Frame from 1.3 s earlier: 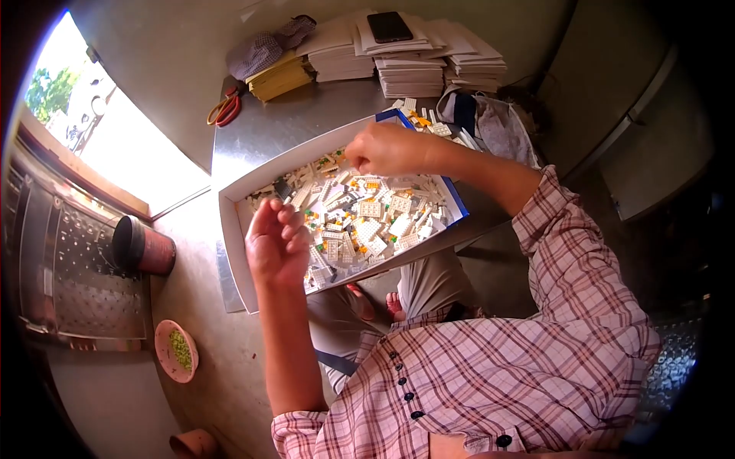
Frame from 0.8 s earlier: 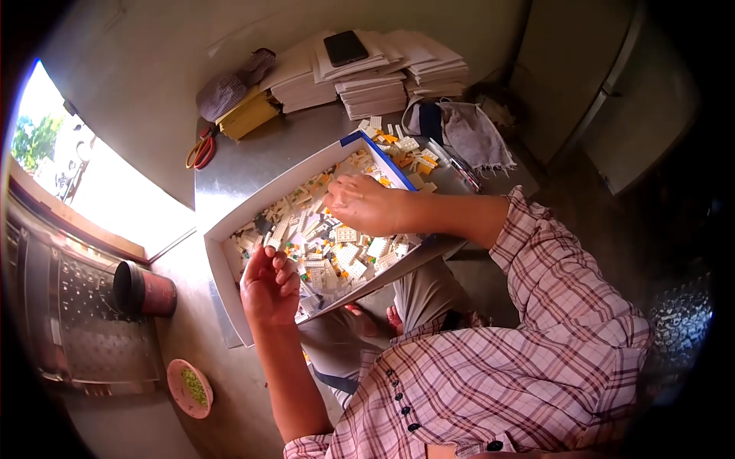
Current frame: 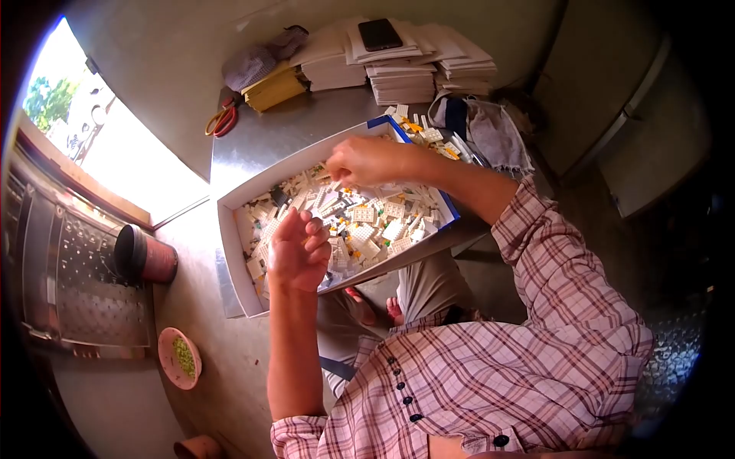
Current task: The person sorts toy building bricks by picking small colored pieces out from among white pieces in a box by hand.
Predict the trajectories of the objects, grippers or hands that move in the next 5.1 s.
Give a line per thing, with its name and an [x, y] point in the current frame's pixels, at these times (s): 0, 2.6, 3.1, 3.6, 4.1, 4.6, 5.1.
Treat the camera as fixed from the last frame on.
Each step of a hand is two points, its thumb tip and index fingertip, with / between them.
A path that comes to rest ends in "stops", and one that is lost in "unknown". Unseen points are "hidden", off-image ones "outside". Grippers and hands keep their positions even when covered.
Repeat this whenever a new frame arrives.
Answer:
left hand: [293, 208]/[304, 216] [298, 210]/[308, 218] [305, 207]/[321, 210] [310, 213]/[318, 209] [308, 211]/[317, 219] [310, 214]/[319, 223] [312, 208]/[335, 216]
right hand: [343, 180]/[343, 175] [344, 168]/[342, 167] [312, 202]/[307, 198] [346, 174]/[348, 169] [369, 169]/[372, 167] [393, 176]/[396, 175] [338, 202]/[341, 197]

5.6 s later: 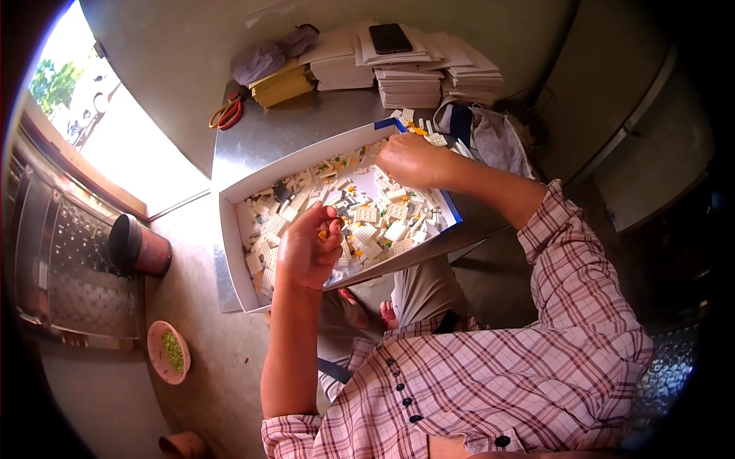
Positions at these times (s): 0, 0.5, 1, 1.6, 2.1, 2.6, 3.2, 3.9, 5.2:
right hand: [396, 168]/[396, 168] [371, 170]/[371, 167] [404, 199]/[399, 203] [384, 181]/[383, 176] [380, 181]/[378, 176] [375, 231]/[364, 235] [384, 161]/[383, 157] [378, 177]/[381, 175] [402, 200]/[402, 197]

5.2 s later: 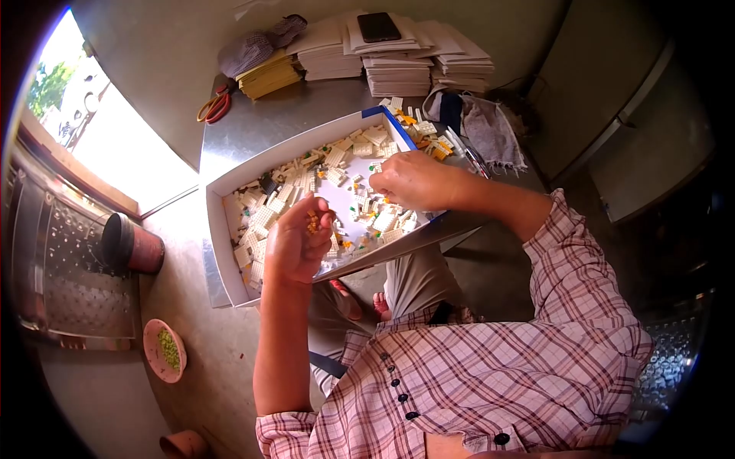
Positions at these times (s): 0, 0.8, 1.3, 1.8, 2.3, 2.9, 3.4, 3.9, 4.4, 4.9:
white and blue cardboard box of bricks: [326, 205] [326, 205] [326, 205] [326, 205] [326, 205] [326, 205] [326, 205] [319, 208] [304, 234] [276, 296]
handful of tiny yellow bricks: [312, 224] [310, 222] [309, 222] [309, 216] [288, 206] [224, 334] hidden hidden hidden hidden
left hand: [308, 195]/[320, 207] [307, 195]/[318, 206] [306, 194]/[317, 205] [305, 190]/[316, 201] [276, 183]/[288, 194] [210, 327]/[210, 325] [228, 332]/[238, 325] [208, 326]/[226, 316] [232, 300]/[264, 274] [261, 382]/[263, 362]
right hand: [391, 192]/[391, 188] [391, 190]/[392, 187] [389, 194]/[388, 190] [371, 186]/[372, 179] [334, 190]/[331, 170] [363, 237]/[362, 220] [361, 234]/[363, 223] [381, 248]/[381, 234] [372, 285]/[367, 275] [420, 252]/[419, 243]

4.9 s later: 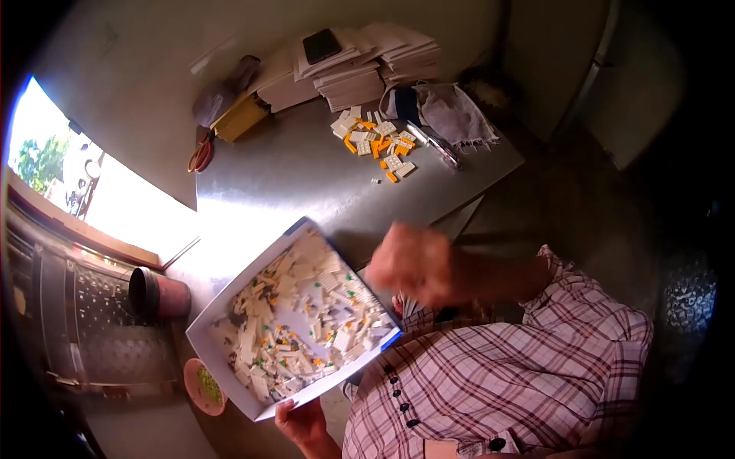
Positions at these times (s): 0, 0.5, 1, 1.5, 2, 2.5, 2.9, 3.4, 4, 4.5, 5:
white and blue cardboard box of bricks: [294, 321] [307, 380] [324, 352] [349, 317] [385, 296] [380, 302] [380, 298] [373, 301] [372, 298] [370, 301] [368, 309]
pile of white and yellow bricks: [376, 141] [372, 141] [361, 160] [353, 174] [358, 189] [344, 226] [328, 236] [336, 275] [337, 259] [328, 269] [312, 277]
left hand: [288, 404]/[288, 386] [299, 450]/[297, 431] [324, 415]/[322, 394] [354, 380]/[360, 363] [375, 360]/[386, 351] [361, 358]/[369, 345] [363, 359]/[372, 348] [359, 359]/[366, 345] [354, 356]/[359, 341] [354, 358]/[358, 348] [356, 370]/[359, 360]
right hand: [385, 284]/[378, 278] [381, 180]/[395, 131] [351, 158]/[347, 127] [334, 156]/[328, 137] [339, 165]/[328, 160] [357, 252]/[348, 225] [318, 195]/[307, 176] [343, 278]/[322, 266] [387, 242]/[372, 208] [378, 309]/[350, 272] [316, 293]/[288, 267]

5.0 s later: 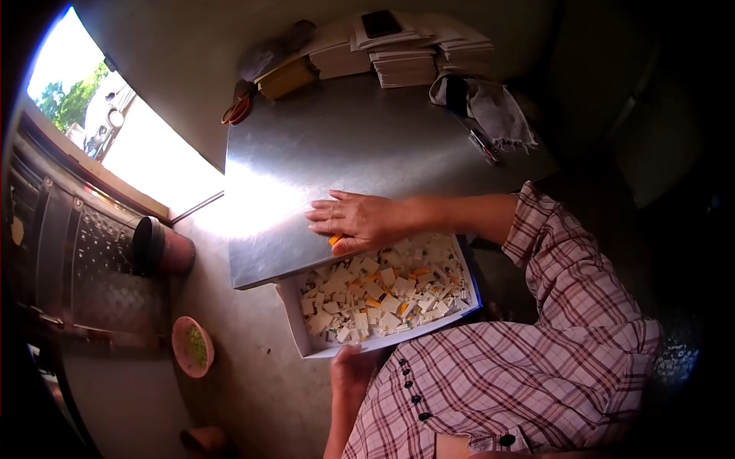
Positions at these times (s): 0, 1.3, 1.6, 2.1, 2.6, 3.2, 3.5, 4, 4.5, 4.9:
white and blue cardboard box of bricks: [379, 289] [261, 370] [227, 300] [309, 177] [312, 192] stops
handful of long orange-yellow bricks: hidden hidden hidden hidden hidden [316, 155] [313, 190] [316, 197] [313, 194] [312, 200]
left hand: [357, 347]/[362, 339] [265, 438]/[255, 415] [226, 383]/[224, 357] [276, 223]/[291, 211] [263, 253]/[288, 271] [296, 173]/[316, 168] [300, 172]/[319, 160] [308, 183]/[316, 165] stops
right hand: [338, 256]/[312, 226] [338, 195]/[325, 172] [337, 165]/[331, 157] [346, 155]/[342, 152] [357, 165]/[355, 161] [325, 158]/[319, 149] [328, 154]/[323, 148] [359, 114]/[356, 112] [358, 139]/[353, 139] [342, 147]/[336, 144]

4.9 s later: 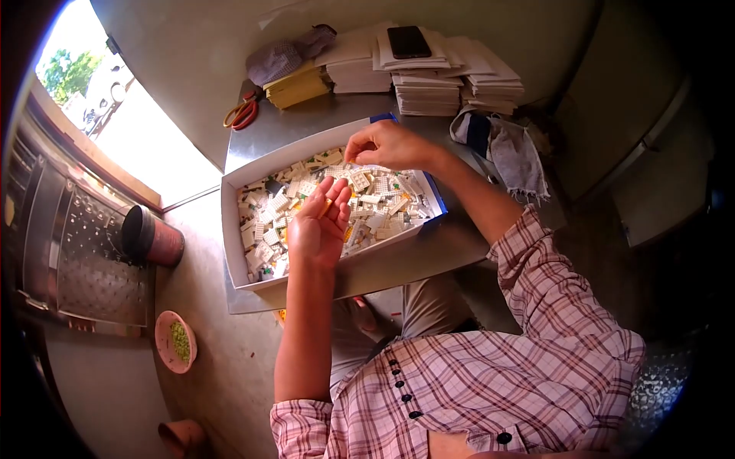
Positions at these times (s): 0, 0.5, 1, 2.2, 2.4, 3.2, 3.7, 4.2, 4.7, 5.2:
handful of long orange-yellow bricks: [325, 209] [319, 214] [294, 211] [296, 220] [294, 221] [293, 221] [293, 222] [301, 228] [302, 225] [283, 234]
left hand: [319, 190]/[330, 179] [303, 190]/[316, 185] [285, 192]/[291, 178] [270, 201]/[294, 185] [270, 205]/[289, 188] [277, 200]/[287, 192] [279, 201]/[290, 193] [283, 199]/[300, 194] [283, 201]/[300, 195] [267, 207]/[271, 205]
right hand: [359, 161]/[353, 158] [337, 175]/[333, 170] [375, 149]/[368, 149] [303, 185]/[300, 181] [340, 193]/[342, 186] [347, 187]/[348, 186] [342, 188]/[340, 180] [348, 203]/[343, 199] [317, 186]/[313, 179] [349, 223]/[346, 214]

